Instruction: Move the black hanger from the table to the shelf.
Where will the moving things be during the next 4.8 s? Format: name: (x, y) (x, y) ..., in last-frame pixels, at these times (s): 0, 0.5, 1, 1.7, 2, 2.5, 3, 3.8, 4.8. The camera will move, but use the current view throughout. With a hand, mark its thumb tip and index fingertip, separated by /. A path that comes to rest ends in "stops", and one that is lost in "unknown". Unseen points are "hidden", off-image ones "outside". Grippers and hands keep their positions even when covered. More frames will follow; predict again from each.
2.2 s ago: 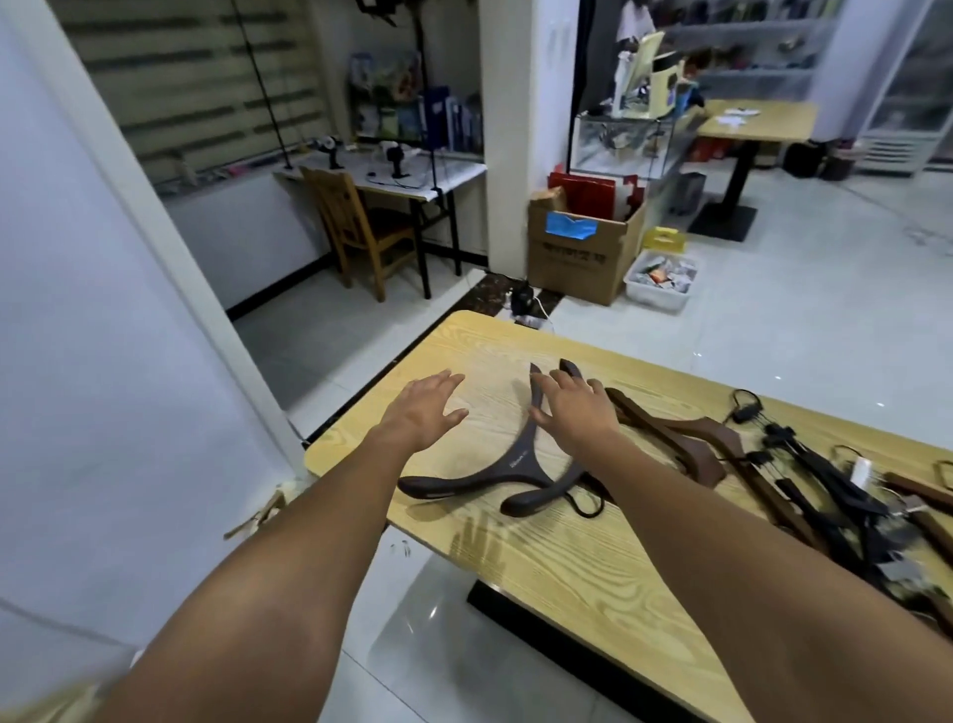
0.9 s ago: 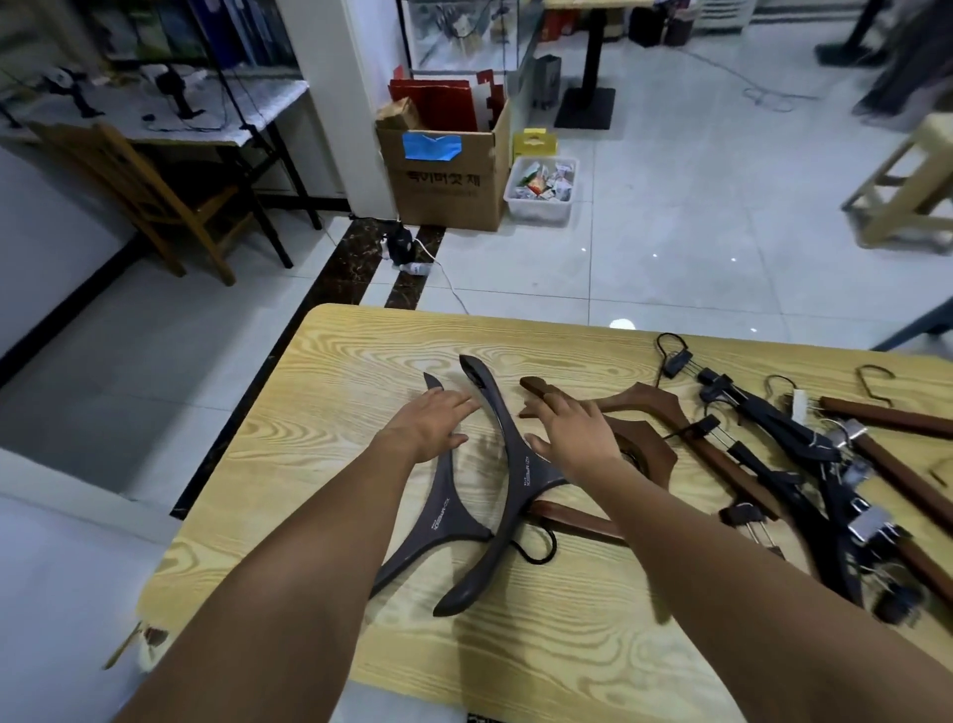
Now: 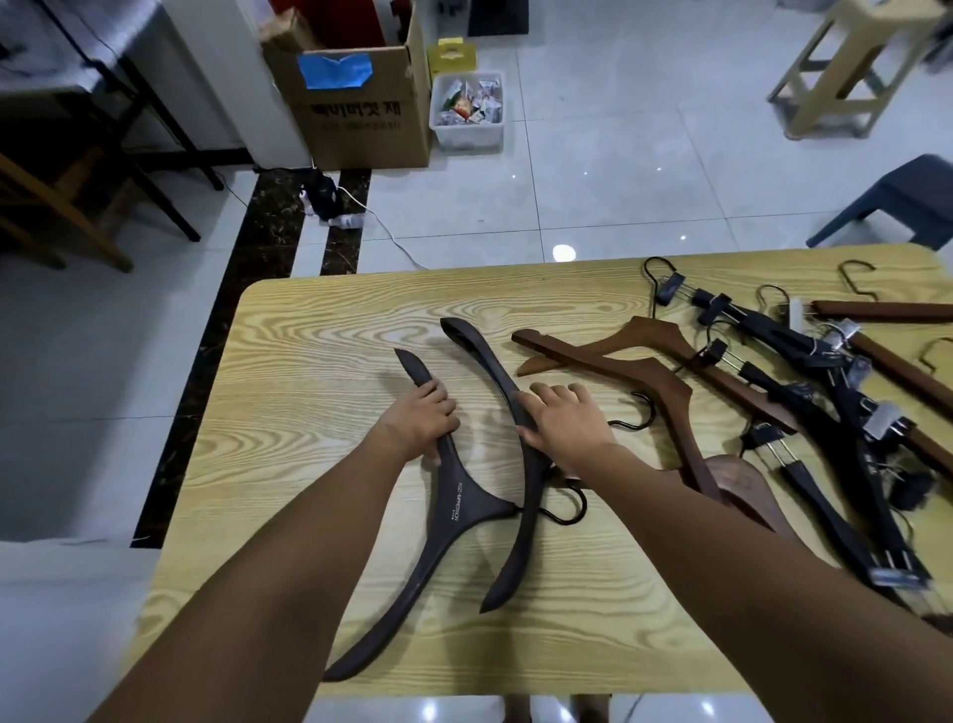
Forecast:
black hanger: (456, 504) (439, 523) (442, 531) (440, 532) (431, 533) (425, 545) (428, 556) (405, 489) outside
black hanger: (536, 444) (527, 423) (538, 426) (538, 427) (522, 418) (429, 412) (423, 367) (340, 293) outside
left hand: (443, 450)/(454, 412) (400, 444)/(412, 431) (397, 455)/(403, 443) (393, 459)/(401, 444) (388, 462)/(397, 448) (361, 501)/(368, 481) (351, 530)/(348, 516) (313, 538)/(306, 524) outside
right hand: (515, 422)/(515, 388) (497, 441)/(499, 406) (498, 469)/(523, 452) (503, 503)/(529, 487) (487, 485)/(520, 469) (415, 500)/(439, 486) (465, 431)/(472, 410) (432, 315)/(455, 293) outside/(69, 709)

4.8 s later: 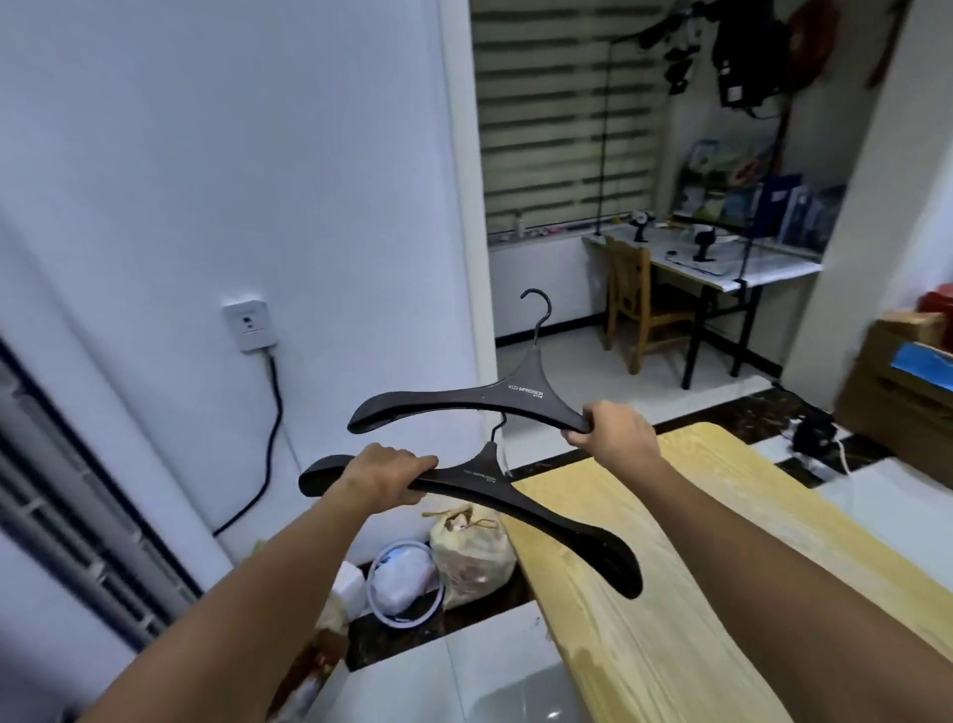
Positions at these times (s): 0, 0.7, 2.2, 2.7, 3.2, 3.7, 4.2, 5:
black hanger: (479, 480) (276, 552) hidden hidden hidden hidden hidden hidden
black hanger: (524, 392) (328, 425) hidden hidden hidden hidden hidden hidden
left hand: (423, 487)/(422, 470) (193, 590)/(199, 556) unknown
right hand: (568, 433)/(588, 437) (397, 456)/(417, 455) outside unknown

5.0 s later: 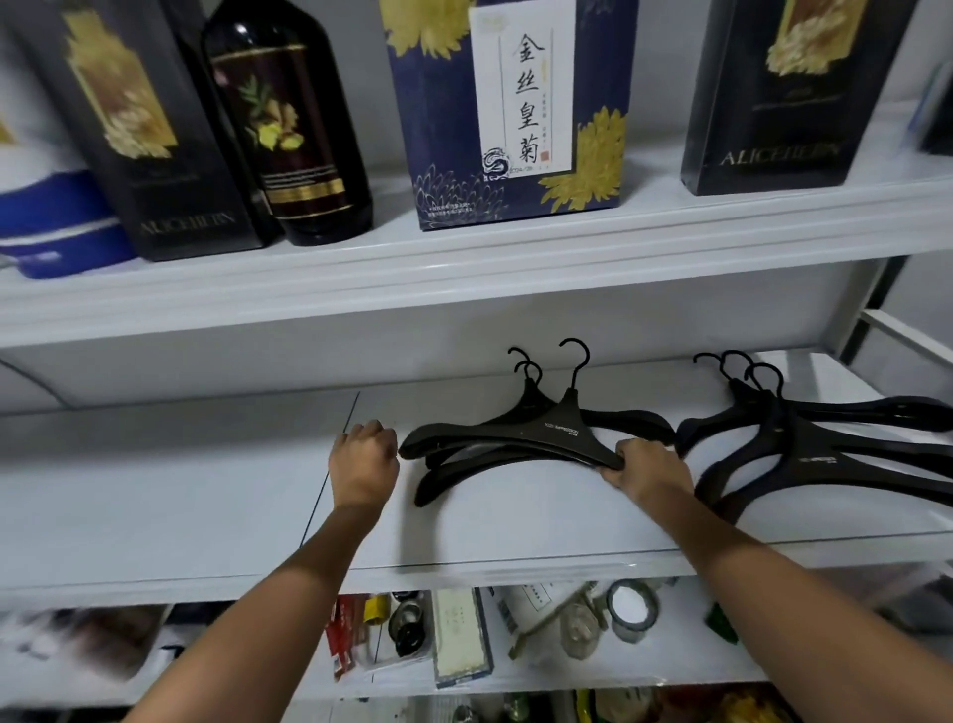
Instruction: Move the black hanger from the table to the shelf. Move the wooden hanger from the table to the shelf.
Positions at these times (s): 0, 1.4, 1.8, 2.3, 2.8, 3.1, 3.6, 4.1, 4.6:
black hanger: (563, 428) (539, 449) (545, 460) (545, 460) (545, 460) hidden hidden hidden hidden
left hand: (371, 469)/(382, 469) (506, 478)/(487, 436) (513, 481)/(492, 438) (564, 431)/(560, 394) (892, 445)/(893, 397) outside unknown
right hand: (599, 467)/(622, 468) (569, 476)/(596, 430) (571, 474)/(601, 426) (659, 432)/(689, 393) outside outside unknown

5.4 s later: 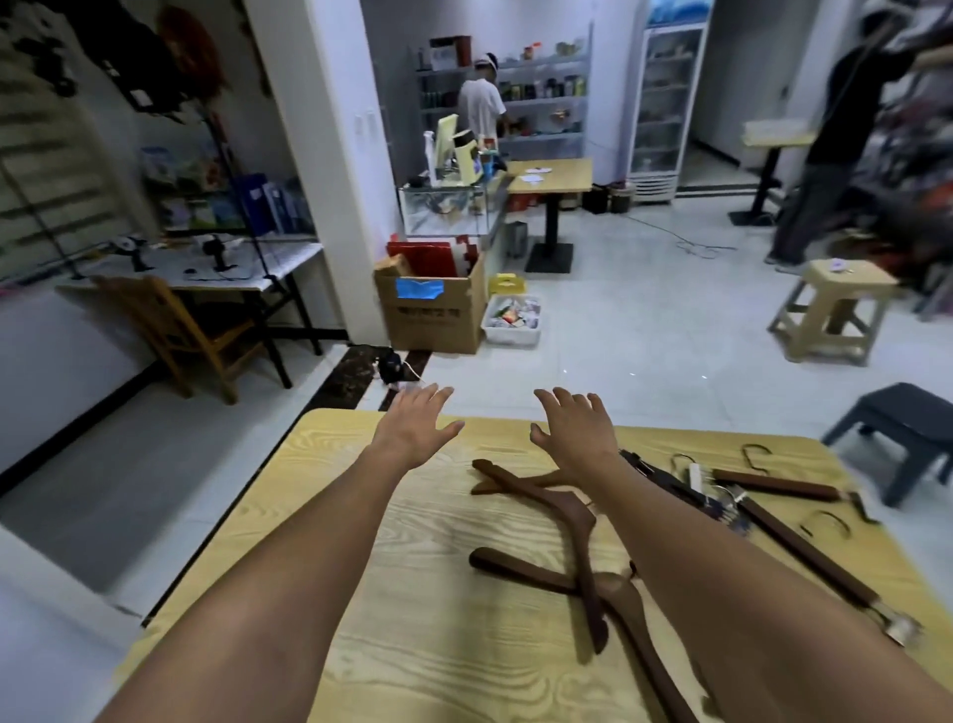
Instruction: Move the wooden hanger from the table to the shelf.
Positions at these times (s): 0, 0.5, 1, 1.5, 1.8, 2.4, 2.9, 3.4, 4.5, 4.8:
brown wooden hanger: (573, 511) (573, 511) (573, 511) (573, 511) (571, 508) (571, 500) (553, 487) (577, 462) (606, 469) (612, 481)
left hand: (462, 418)/(449, 383) (521, 477)/(514, 444) (544, 477)/(536, 449) (544, 462)/(535, 436) (543, 463)/(534, 438) (538, 447)/(529, 419) (525, 437)/(517, 410) (530, 423)/(522, 394) (547, 454)/(544, 434) (554, 470)/(546, 447)
right hand: (532, 424)/(540, 391) (594, 482)/(606, 449) (599, 509)/(616, 481) (578, 544)/(599, 530) (576, 546)/(594, 535) (593, 558)/(591, 537) (590, 536)/(589, 512) (622, 491)/(624, 481) (643, 490)/(657, 488) (646, 501)/(660, 499)

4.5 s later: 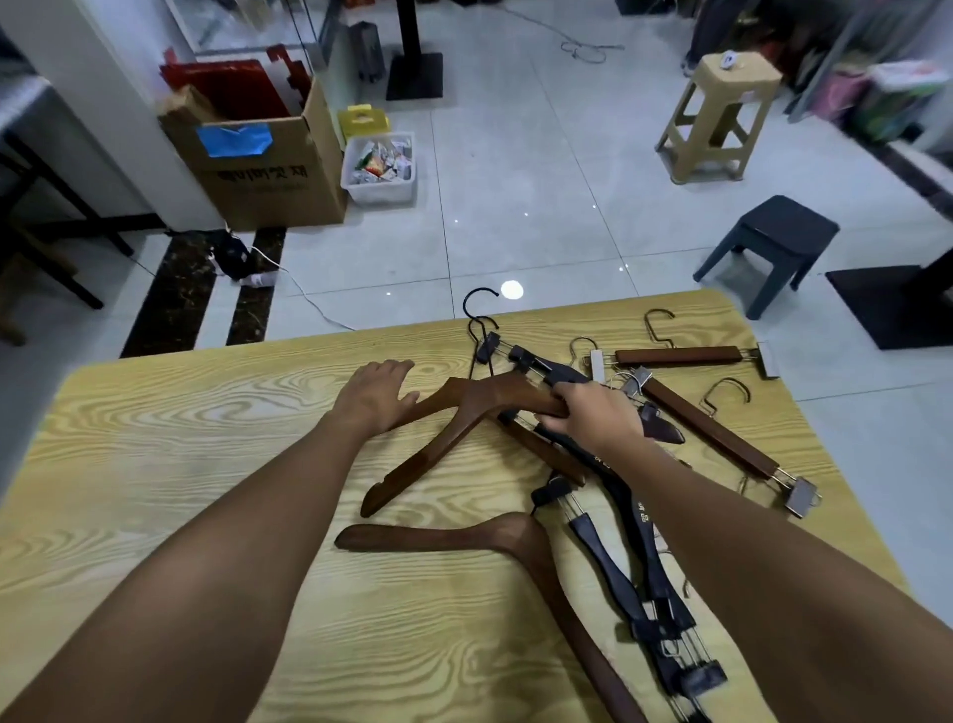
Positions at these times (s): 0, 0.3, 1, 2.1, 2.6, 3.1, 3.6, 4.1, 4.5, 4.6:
brown wooden hanger: (496, 392) (505, 400) (497, 408) (454, 377) (399, 347) (147, 617) hidden hidden hidden hidden
brown wooden hanger: (456, 391) (462, 389) (458, 392) (326, 327) (212, 311) outside hidden hidden hidden hidden
left hand: (417, 389)/(411, 357) (433, 398)/(421, 367) (425, 410)/(415, 398) (290, 356)/(258, 360) (165, 346)/(112, 358) outside unknown
right hand: (541, 414)/(558, 406) (546, 421)/(562, 412) (533, 426)/(552, 418) (511, 402)/(532, 379) (492, 377)/(517, 359) (320, 657)/(383, 597) unknown

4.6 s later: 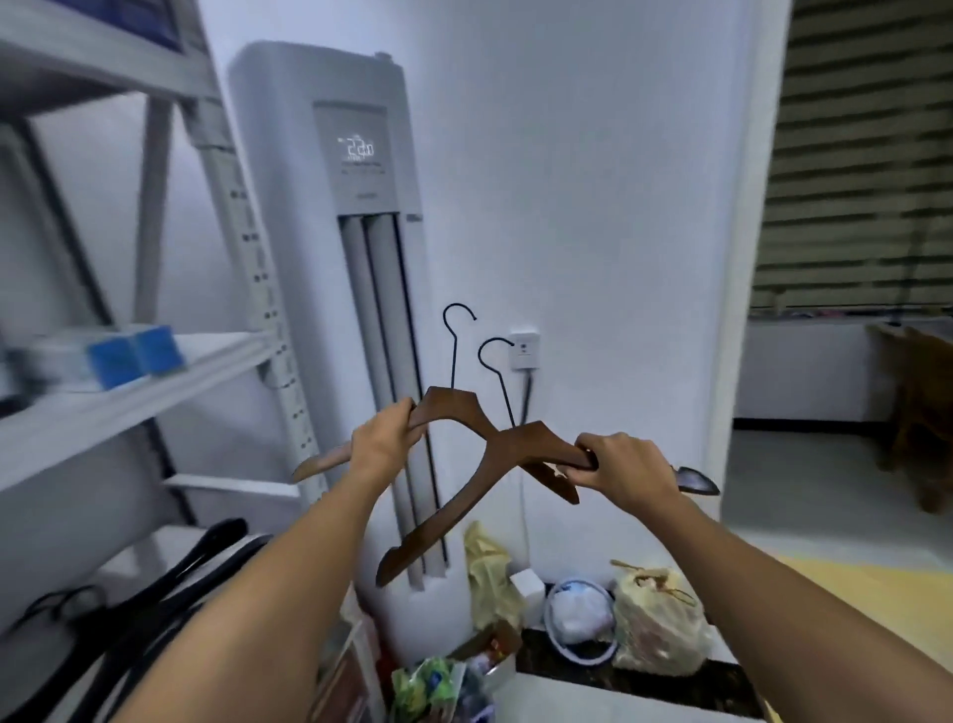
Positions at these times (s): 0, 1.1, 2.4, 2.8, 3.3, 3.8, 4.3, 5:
brown wooden hanger: (520, 443) (154, 722) hidden hidden hidden hidden hidden hidden
brown wooden hanger: (451, 402) outside hidden hidden hidden hidden hidden hidden
left hand: (419, 420)/(407, 425) outside unknown
right hand: (562, 467)/(586, 460) (233, 722)/(268, 686) outside outside unknown

